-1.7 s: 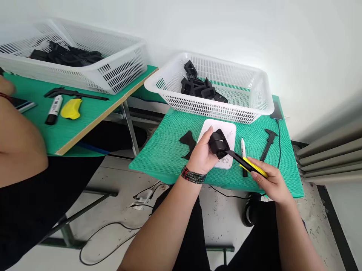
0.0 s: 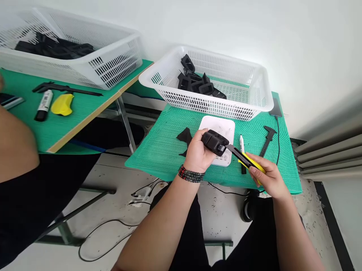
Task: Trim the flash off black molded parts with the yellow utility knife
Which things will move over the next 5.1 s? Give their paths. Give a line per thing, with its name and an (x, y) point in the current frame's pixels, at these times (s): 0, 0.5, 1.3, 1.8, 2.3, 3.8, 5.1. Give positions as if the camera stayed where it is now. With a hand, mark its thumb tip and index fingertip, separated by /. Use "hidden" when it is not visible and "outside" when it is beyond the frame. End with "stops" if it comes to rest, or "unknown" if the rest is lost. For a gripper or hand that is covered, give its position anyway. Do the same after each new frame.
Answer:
black molded plastic part: (215, 142) (216, 141) (213, 132) (223, 130) (224, 132) (218, 136) (210, 143)
yellow utility knife: (248, 160) (246, 161) (248, 157) (241, 158) (258, 150) (246, 156) (244, 161)
left hand: (210, 129)/(206, 131) (207, 128)/(204, 131) (199, 123)/(200, 122) (208, 127)/(212, 125) (208, 128)/(212, 125) (201, 127)/(204, 125) (204, 129)/(204, 128)
right hand: (250, 168)/(243, 155) (247, 168)/(240, 156) (249, 165)/(245, 152) (243, 169)/(240, 152) (255, 161)/(259, 143) (248, 165)/(249, 147) (247, 169)/(244, 153)

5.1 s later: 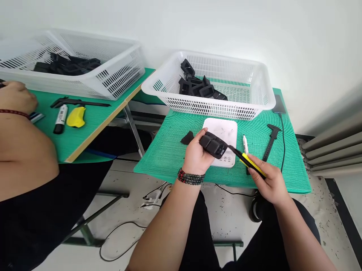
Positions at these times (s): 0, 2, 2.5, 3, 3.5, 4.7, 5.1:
black molded plastic part: (213, 145) (223, 149) (241, 164) (254, 146) (230, 138) (216, 131) (219, 132)
yellow utility knife: (248, 161) hidden (264, 148) (265, 148) (267, 148) (245, 159) (253, 152)
left hand: (206, 131)/(206, 130) (225, 134)/(223, 136) (245, 144)/(241, 150) (261, 157)/(248, 150) (239, 145)/(223, 134) (211, 129)/(205, 120) (214, 130)/(208, 121)

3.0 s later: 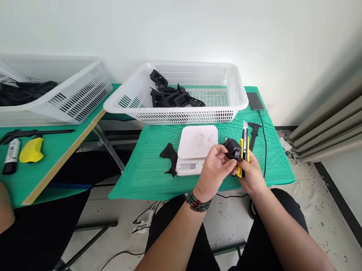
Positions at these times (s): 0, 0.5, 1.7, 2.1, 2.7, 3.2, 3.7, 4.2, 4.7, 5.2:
black molded plastic part: (232, 149) (205, 145) (192, 140) (195, 141) (198, 142) (200, 145) (190, 145) (189, 151) (189, 155) (207, 159)
yellow utility knife: (244, 148) (246, 149) (219, 165) (228, 157) (232, 155) (233, 158) (247, 149) (239, 145) (235, 143) (232, 144)
left hand: (237, 160)/(226, 154) (214, 152)/(198, 142) (186, 139)/(178, 131) (188, 140)/(180, 131) (191, 141)/(185, 132) (192, 142)/(186, 132) (181, 141)/(176, 134) (180, 146)/(175, 136) (187, 152)/(181, 139) (205, 157)/(201, 145)
right hand: (235, 158)/(238, 153) (239, 159)/(239, 154) (228, 170)/(226, 170) (234, 163)/(233, 165) (237, 161)/(236, 163) (239, 161)/(239, 164) (244, 151)/(246, 152) (238, 149)/(239, 139) (233, 151)/(237, 142) (220, 158)/(221, 145)

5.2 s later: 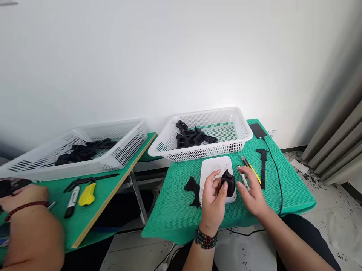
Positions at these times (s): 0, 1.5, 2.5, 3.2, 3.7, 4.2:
black molded plastic part: (227, 184) (237, 175) (247, 183) (244, 183) hidden hidden
black cloth scrap: (193, 190) (193, 190) (195, 191) (210, 192) (256, 190) hidden
left hand: (226, 181)/(221, 172) (236, 188)/(232, 177) (196, 183)/(195, 186) (200, 183)/(201, 185) (256, 205)/(263, 198) (238, 187)/(241, 175)
right hand: (237, 182)/(237, 170) (246, 172)/(242, 165) (250, 172)/(245, 177) (245, 171)/(241, 179) unknown

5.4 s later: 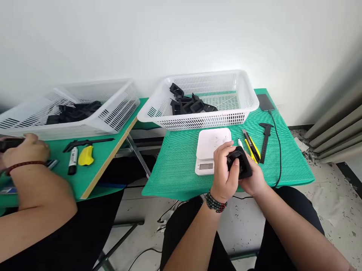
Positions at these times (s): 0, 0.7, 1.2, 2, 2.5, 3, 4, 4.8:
black molded plastic part: (242, 162) (249, 150) (241, 155) (236, 158) (243, 153) stops
black cloth scrap: (233, 160) (242, 162) (233, 156) (233, 154) hidden hidden hidden hidden
left hand: (236, 160)/(236, 146) (243, 162)/(245, 155) (231, 162)/(234, 148) (227, 155)/(231, 151) (245, 162)/(244, 147) (247, 163)/(244, 148) (243, 162)/(247, 146) (240, 165)/(245, 155)
right hand: (243, 151)/(236, 151) (252, 142)/(247, 144) (243, 145)/(238, 145) (239, 148)/(233, 147) (246, 144)/(241, 145) unknown

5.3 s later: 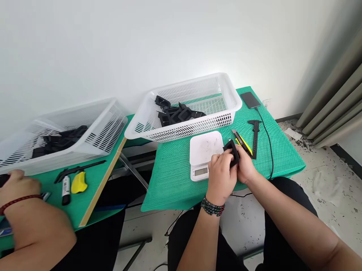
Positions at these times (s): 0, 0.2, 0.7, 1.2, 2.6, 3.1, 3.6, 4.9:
black molded plastic part: (232, 152) (231, 153) (230, 154) (232, 152) (227, 160) (229, 157) (228, 159) (231, 161)
left hand: (232, 164)/(235, 162) (231, 165)/(234, 163) (231, 165)/(234, 164) (234, 162)/(233, 150) (231, 167)/(231, 165) (232, 167)/(237, 157) (232, 169)/(232, 167) (235, 167)/(233, 170)
right hand: (233, 144)/(233, 149) (231, 145)/(233, 151) (229, 146)/(231, 151) (231, 143)/(229, 144) (224, 150)/(222, 151) (228, 145)/(225, 149) (226, 149)/(223, 155) (230, 149)/(222, 150)

